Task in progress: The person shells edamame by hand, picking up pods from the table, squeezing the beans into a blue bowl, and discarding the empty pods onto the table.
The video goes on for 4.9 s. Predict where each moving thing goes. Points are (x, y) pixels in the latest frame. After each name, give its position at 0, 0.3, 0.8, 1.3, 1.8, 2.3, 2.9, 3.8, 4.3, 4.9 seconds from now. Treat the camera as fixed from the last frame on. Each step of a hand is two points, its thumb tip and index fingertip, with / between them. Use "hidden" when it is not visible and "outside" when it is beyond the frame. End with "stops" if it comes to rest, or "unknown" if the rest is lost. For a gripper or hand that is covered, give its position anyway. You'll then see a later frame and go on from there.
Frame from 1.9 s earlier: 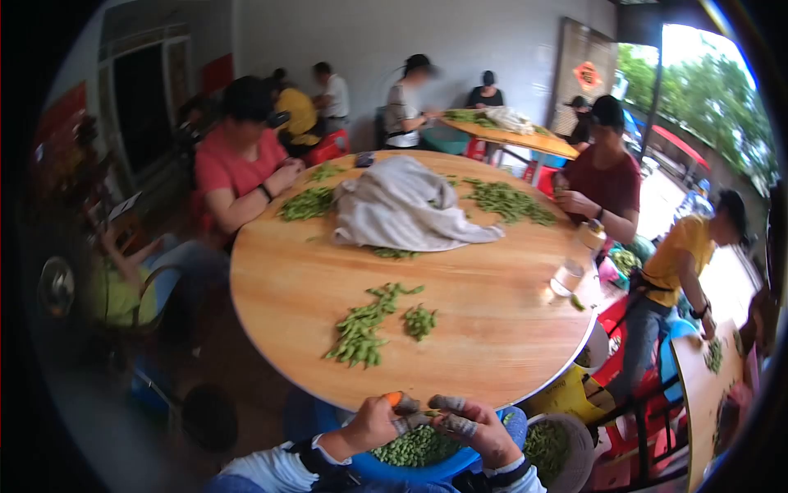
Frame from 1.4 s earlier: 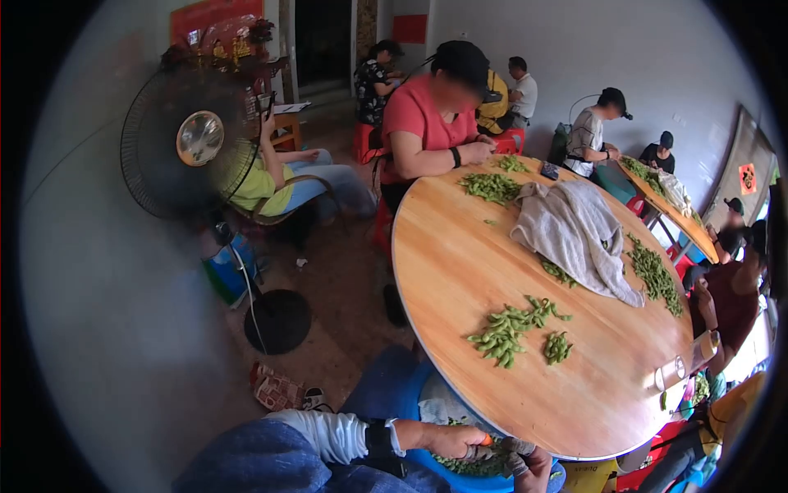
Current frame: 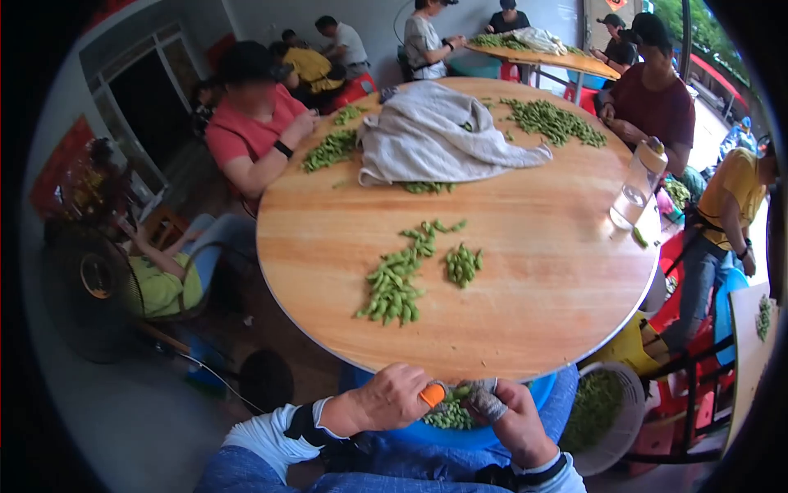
green edamame pods: (458, 393) (472, 385) (453, 405) (454, 400) (454, 390) (460, 391) (457, 390) (454, 397) (458, 401) hidden
left hand: (432, 398)/(426, 394) (436, 392)/(432, 389) (428, 411)/(433, 396) (440, 410)/(453, 389) (438, 386)/(453, 389) (451, 404)/(456, 388) (445, 390)/(461, 391) (450, 402)/(458, 398) (450, 413)/(462, 400) (385, 267)/(381, 262)
right hand: (475, 396)/(465, 394) (487, 385)/(476, 380) (473, 413)/(468, 413) (471, 408)/(459, 396) (463, 408)/(460, 393) (467, 402)/(459, 395) (465, 407)/(462, 394) (458, 415)/(453, 403) (467, 411)/(462, 400) (578, 403)/(582, 388)

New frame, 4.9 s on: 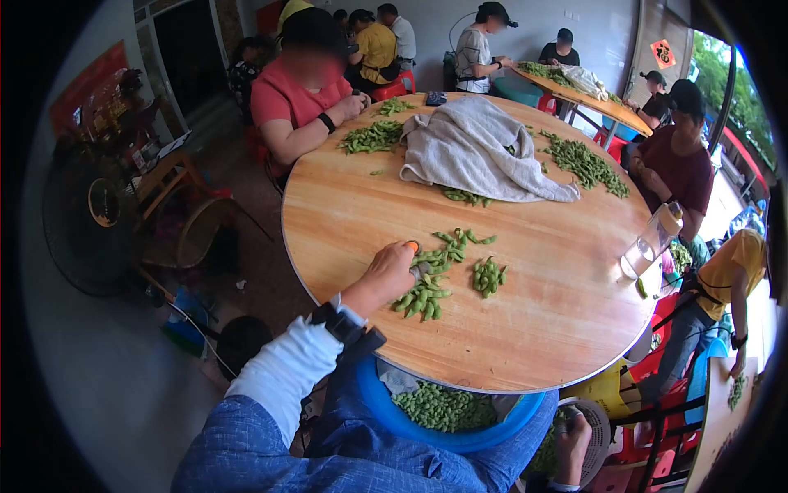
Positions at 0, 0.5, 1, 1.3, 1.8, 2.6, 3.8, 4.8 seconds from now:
green edamame pods: hidden (460, 292) (475, 394) (470, 399) (470, 396) (477, 393) (474, 393) (461, 398)
left hand: (421, 263)/(418, 257) (454, 304)/(455, 310) (459, 404)/(462, 404) (453, 410)/(460, 410) (463, 406)/(476, 391) (460, 407)/(479, 385) (463, 395)/(474, 399) (456, 400)/(466, 401)
right hand: (563, 424)/(569, 411) (507, 398)/(505, 384) (494, 397)/(481, 395) (483, 401)/(475, 395) (487, 403)/(477, 393) (482, 403)/(474, 395) (474, 402)/(472, 395) (470, 403)/(466, 399)

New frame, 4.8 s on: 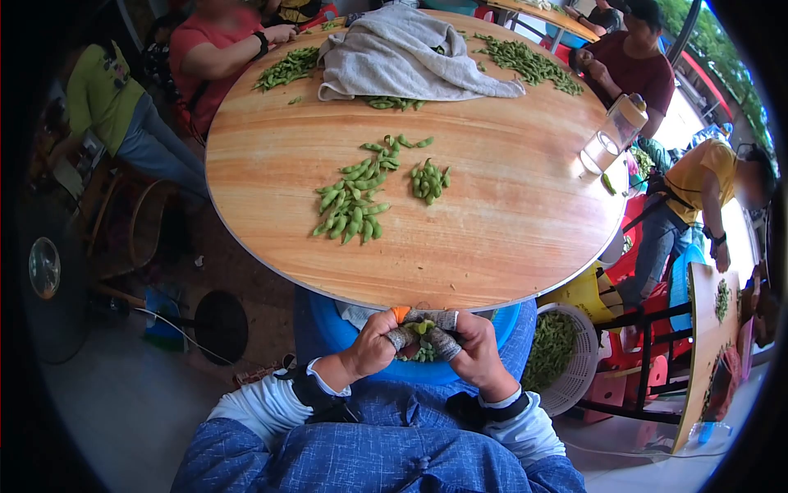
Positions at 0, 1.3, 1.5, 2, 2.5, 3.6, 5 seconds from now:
green edamame pods: (421, 327) (561, 332) (542, 332) hidden hidden hidden hidden
green edamame pods: hidden hidden hidden hidden (399, 228) (443, 324) (436, 331)
left hand: (417, 330)/(430, 328) (367, 224)/(367, 220) (346, 161)/(345, 155) (358, 174)/(351, 163) (388, 225)/(392, 204) (426, 337)/(436, 323) (436, 343)/(435, 324)
right hand: (432, 332)/(427, 327) (567, 336)/(564, 336) (555, 334)/(551, 337) (531, 367)/(531, 361) (450, 327)/(456, 278) (467, 326)/(454, 324) (461, 333)/(445, 326)

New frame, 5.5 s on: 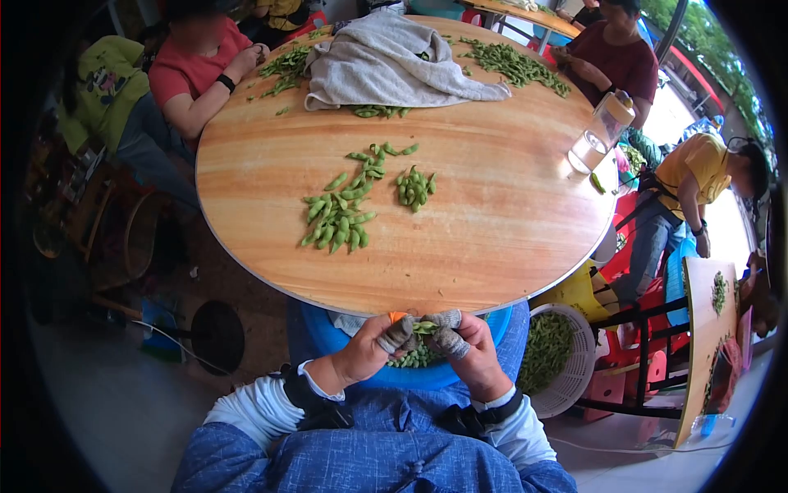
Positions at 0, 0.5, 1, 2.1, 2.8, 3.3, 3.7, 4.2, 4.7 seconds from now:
left hand: (410, 334)/(419, 332) (395, 348)/(408, 324) (412, 344)/(424, 327) (413, 340)/(417, 332) (404, 326)/(413, 327) (411, 330)/(419, 325) (407, 338)/(413, 329) (418, 341)/(426, 336) (407, 342)/(411, 333)
right hand: (441, 338)/(428, 321) (441, 336)/(431, 325) (426, 344)/(416, 329) (422, 338)/(416, 332) (414, 346)/(415, 337) (429, 333)/(419, 333) (424, 341)/(416, 337) (445, 338)/(434, 337) (436, 342)/(429, 348)

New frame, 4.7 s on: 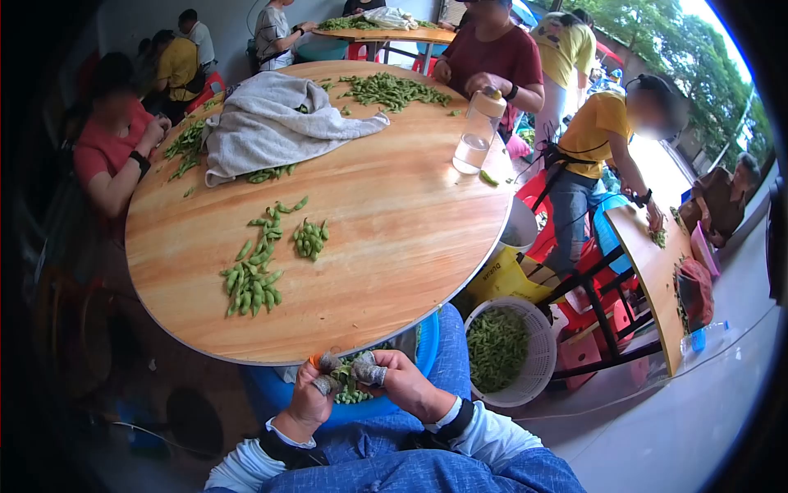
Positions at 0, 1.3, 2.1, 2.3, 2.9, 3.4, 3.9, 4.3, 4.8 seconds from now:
green edamame pods: hidden hidden (340, 360) (339, 361) (337, 361) (336, 362) (332, 362) (336, 377) (352, 382)
left hand: (336, 375)/(336, 367) (223, 281)/(220, 274) (332, 374)/(337, 359) (330, 372)/(337, 356) (337, 373)/(347, 362) (337, 372)/(343, 361) (337, 368)/(337, 360) (336, 373)/(345, 373) (345, 392)/(348, 384)
right hand: (358, 368)/(355, 375) (381, 352)/(377, 343) (351, 362)/(340, 354) (356, 361)/(347, 361) (348, 355)/(342, 358) (348, 365)/(338, 359) (345, 368)/(337, 363) (355, 383)/(355, 378) (357, 385)/(361, 388)

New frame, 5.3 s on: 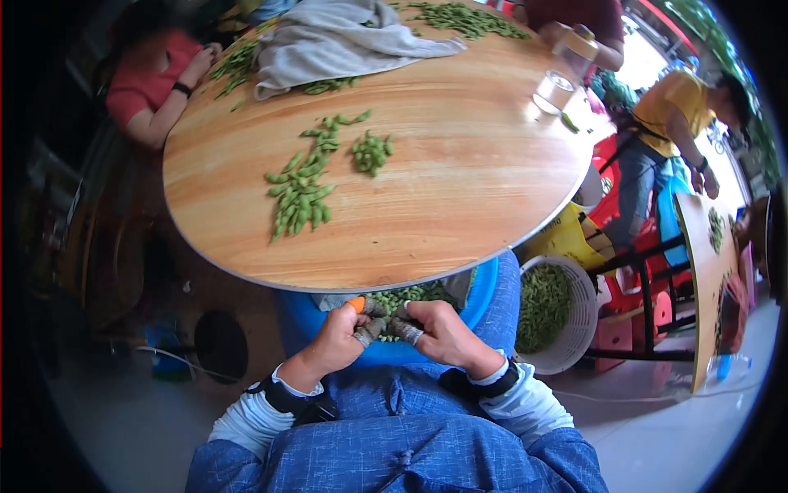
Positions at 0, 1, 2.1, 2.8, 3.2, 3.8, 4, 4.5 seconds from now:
green edamame pods: hidden hidden (383, 282) (398, 293) (398, 299) (397, 302) stops
left hand: (385, 326)/(387, 314) (290, 176)/(292, 165) (383, 300)/(386, 277) (369, 314)/(356, 310) (368, 313)/(358, 308) (367, 320)/(356, 316) stops
right hand: (396, 329)/(403, 329) (491, 283)/(482, 280) (408, 275)/(392, 263) (418, 296)/(409, 302) (416, 299)/(407, 305) (418, 302)/(406, 305) (416, 305)/(406, 307) (418, 306)/(412, 312)

